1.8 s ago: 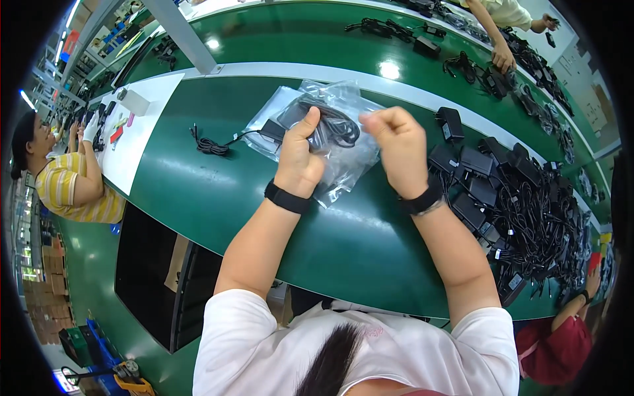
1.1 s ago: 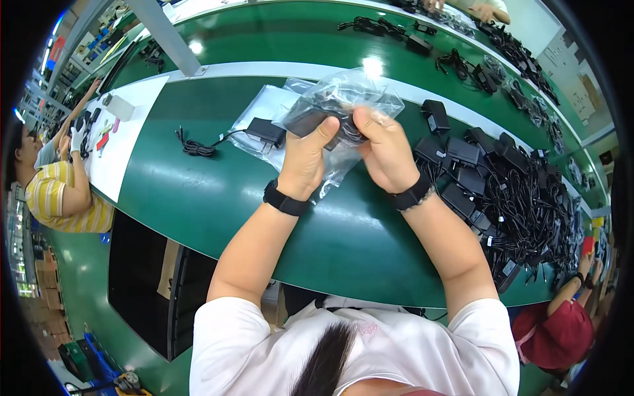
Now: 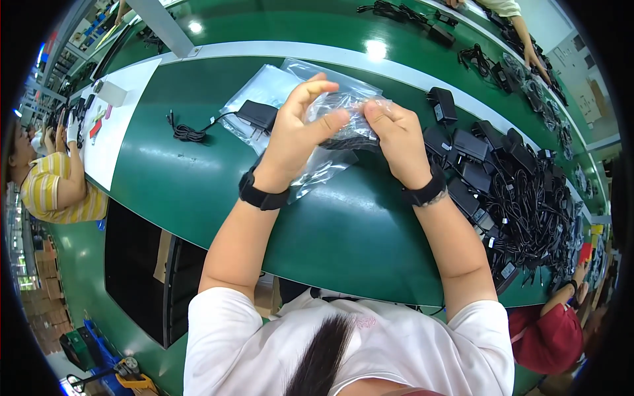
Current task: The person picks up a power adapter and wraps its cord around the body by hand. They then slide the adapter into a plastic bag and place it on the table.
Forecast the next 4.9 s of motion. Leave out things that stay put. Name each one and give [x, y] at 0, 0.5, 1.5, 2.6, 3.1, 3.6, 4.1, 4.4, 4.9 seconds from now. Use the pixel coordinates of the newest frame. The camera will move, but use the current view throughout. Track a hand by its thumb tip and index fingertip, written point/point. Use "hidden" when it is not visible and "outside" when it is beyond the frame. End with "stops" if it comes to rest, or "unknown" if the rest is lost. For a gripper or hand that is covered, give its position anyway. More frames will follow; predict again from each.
black power adapter in clear bag: [349, 129] [368, 159] [516, 103] stops
black power adapter with cord: [441, 36] [441, 36] [456, 46] outside [349, 114] [353, 137] [352, 137] [348, 143] [350, 150]
left hand: [330, 93]/[337, 91] [335, 104]/[337, 124] [336, 137]/[325, 128] outside [364, 105]/[353, 83] [360, 125]/[354, 112] [367, 131]/[355, 115] [367, 141]/[354, 127] [370, 147]/[360, 130]
right hand: [369, 103]/[351, 108] [365, 137]/[345, 122] [454, 49]/[459, 36] [396, 223]/[383, 99] [432, 102]/[413, 96] [389, 125]/[370, 125] [376, 145]/[379, 96] [373, 160]/[382, 108] [369, 163]/[383, 111]

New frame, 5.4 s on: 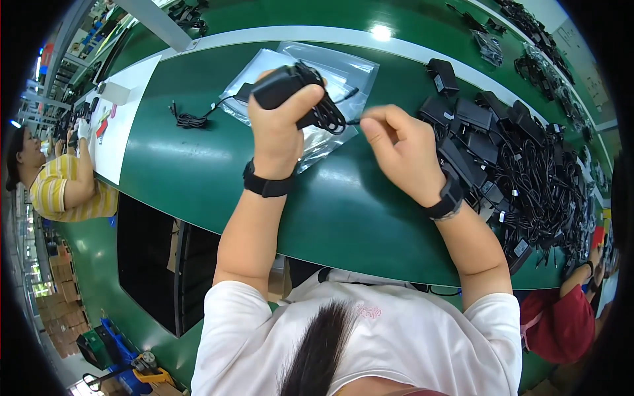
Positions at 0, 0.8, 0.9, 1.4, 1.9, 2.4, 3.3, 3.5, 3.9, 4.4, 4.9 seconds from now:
black power adapter with cord: [283, 93] [337, 112] [344, 105] [425, 59] [438, 52] [433, 67] [386, 125] [387, 133] [391, 77] [377, 65] [386, 36]
clear plastic bag: hidden [281, 98] [281, 98] [298, 102] [307, 96] [329, 110] [348, 92] [352, 93] [367, 45] [367, 45] [385, 13]
left hand: [317, 89]/[301, 77] [356, 104]/[344, 95] [343, 94]/[344, 80] [291, 137]/[291, 130] [315, 103]/[301, 110] [348, 128]/[330, 134] [391, 87]/[381, 89] [406, 110]/[398, 105] [411, 111]/[405, 106] [432, 112]/[442, 109] [450, 112]/[459, 111]
right hand: [361, 125]/[362, 101] [347, 144]/[359, 87] [350, 131]/[361, 88] [443, 67]/[426, 70] [457, 61]/[440, 68] [458, 71]/[432, 82] [385, 144]/[396, 106] [385, 136]/[395, 115] [411, 76]/[408, 93] [392, 73]/[383, 48] [406, 54]/[402, 19]

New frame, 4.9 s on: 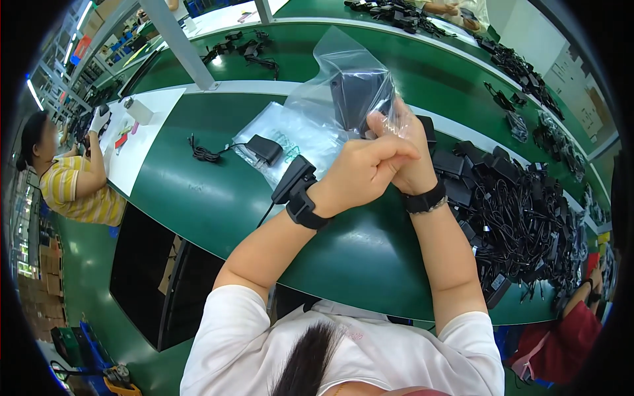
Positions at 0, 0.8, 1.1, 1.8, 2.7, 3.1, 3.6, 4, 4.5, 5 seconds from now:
black power adapter with cord: [359, 99] [311, 137] [304, 147] [308, 148] [273, 135] [321, 143] [322, 156] [329, 168] [377, 82] [426, 74]
clear plastic bag: [349, 84] [327, 143] [322, 153] [329, 154] [295, 120] [341, 121] [317, 140] [331, 160] [373, 81] [426, 74]
left hand: [406, 157]/[414, 155] [323, 139]/[331, 129] [322, 149]/[328, 136] [331, 159]/[332, 141] [289, 133]/[297, 123] [324, 149]/[295, 112] [306, 139]/[318, 139] [318, 141]/[329, 139] [295, 138]/[291, 129] [297, 146]/[294, 137]
right hand: [370, 113]/[374, 83] [324, 158]/[328, 132] [330, 153]/[327, 125] [340, 153]/[336, 135] [370, 122]/[362, 114] [345, 133]/[339, 131] [346, 130]/[329, 138] [349, 136]/[337, 145] [385, 78]/[377, 70] [360, 58]/[371, 43]

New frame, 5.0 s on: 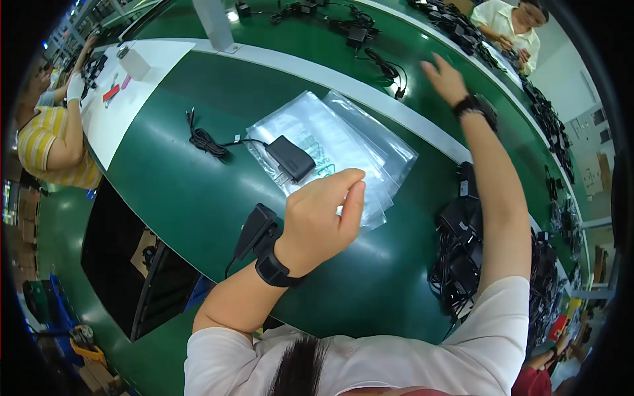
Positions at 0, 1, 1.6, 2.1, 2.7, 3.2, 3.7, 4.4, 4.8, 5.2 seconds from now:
black power adapter with cord: [357, 37] [366, 199] [367, 209] [329, 204] [370, 214] [385, 228] [467, 223] [476, 218] [469, 217] [462, 219]
left hand: [354, 186]/[355, 174] [377, 184]/[369, 152] [387, 203]/[370, 161] [370, 205]/[331, 160] [395, 219]/[369, 177] [398, 224]/[379, 180] [354, 233]/[350, 207] [335, 189]/[326, 192] [325, 179]/[324, 185] [315, 165]/[317, 177]
right hand: [419, 69]/[433, 55] [432, 211]/[425, 196] [387, 221]/[401, 178] [406, 232]/[384, 236] [397, 220]/[382, 206] [382, 240]/[405, 199] [463, 221]/[452, 208] [466, 217]/[455, 207] [460, 217]/[451, 206] [454, 219]/[447, 204]

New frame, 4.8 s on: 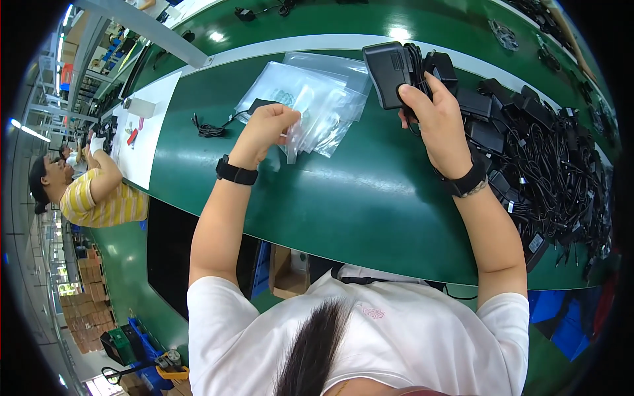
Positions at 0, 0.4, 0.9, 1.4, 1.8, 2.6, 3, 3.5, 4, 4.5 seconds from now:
black power adapter with cord: [388, 74] [383, 79] [383, 80] [388, 78] [398, 69] [375, 138] [373, 143] [370, 67] [363, 44] [340, 75]
clear plastic bag: [307, 109] [309, 109] [315, 113] [332, 110] [344, 110] [320, 85] [344, 103] [351, 55] [340, 36] [344, 61]
left hand: [297, 117]/[300, 122] [286, 110]/[293, 119] [292, 105]/[284, 108] [369, 134]/[344, 136] [388, 148]/[354, 142] [367, 105]/[363, 112] [364, 119]/[359, 121] [384, 111]/[373, 110] [393, 119]/[387, 119] [315, 59]/[266, 28]
right hand: [403, 87]/[399, 85] [398, 91]/[395, 85] [397, 94]/[393, 87] [413, 85]/[395, 94] [418, 79]/[398, 87] [384, 154]/[385, 117] [386, 152]/[390, 131] [380, 89]/[374, 80] [361, 77]/[362, 56] [355, 95]/[358, 43]

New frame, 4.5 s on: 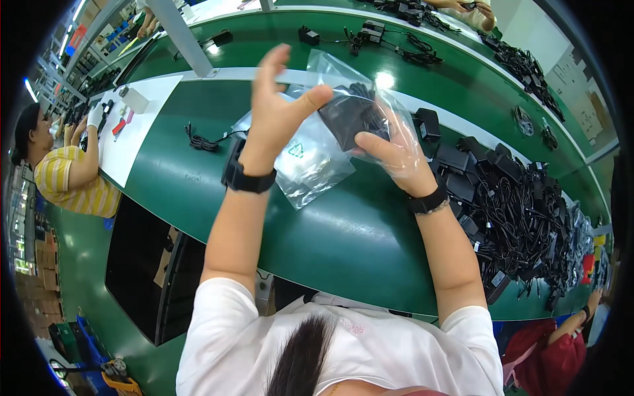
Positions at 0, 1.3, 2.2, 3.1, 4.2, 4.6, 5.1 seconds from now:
black power adapter with cord: [352, 119] [332, 134] [325, 133] [350, 157] [358, 163] [469, 81] [474, 90]
clear plastic bag: [362, 109] [348, 146] [360, 122] [365, 139] [360, 155] [467, 80] [474, 90]
black power adapter with cord: [309, 37] [309, 37] [309, 37] [309, 37] [309, 37] [309, 37] [366, 37]
left hand: [341, 102]/[301, 60] [353, 146]/[355, 129] [344, 138]/[342, 121] [338, 137]/[343, 138] [332, 128]/[332, 118] [314, 120]/[307, 109] [313, 127]/[310, 120]
right hand: [362, 139]/[371, 94] [350, 157]/[357, 123] [379, 127]/[353, 121] [373, 132]/[357, 139] [364, 137]/[347, 136] [474, 80]/[468, 75] [421, 70]/[426, 65]

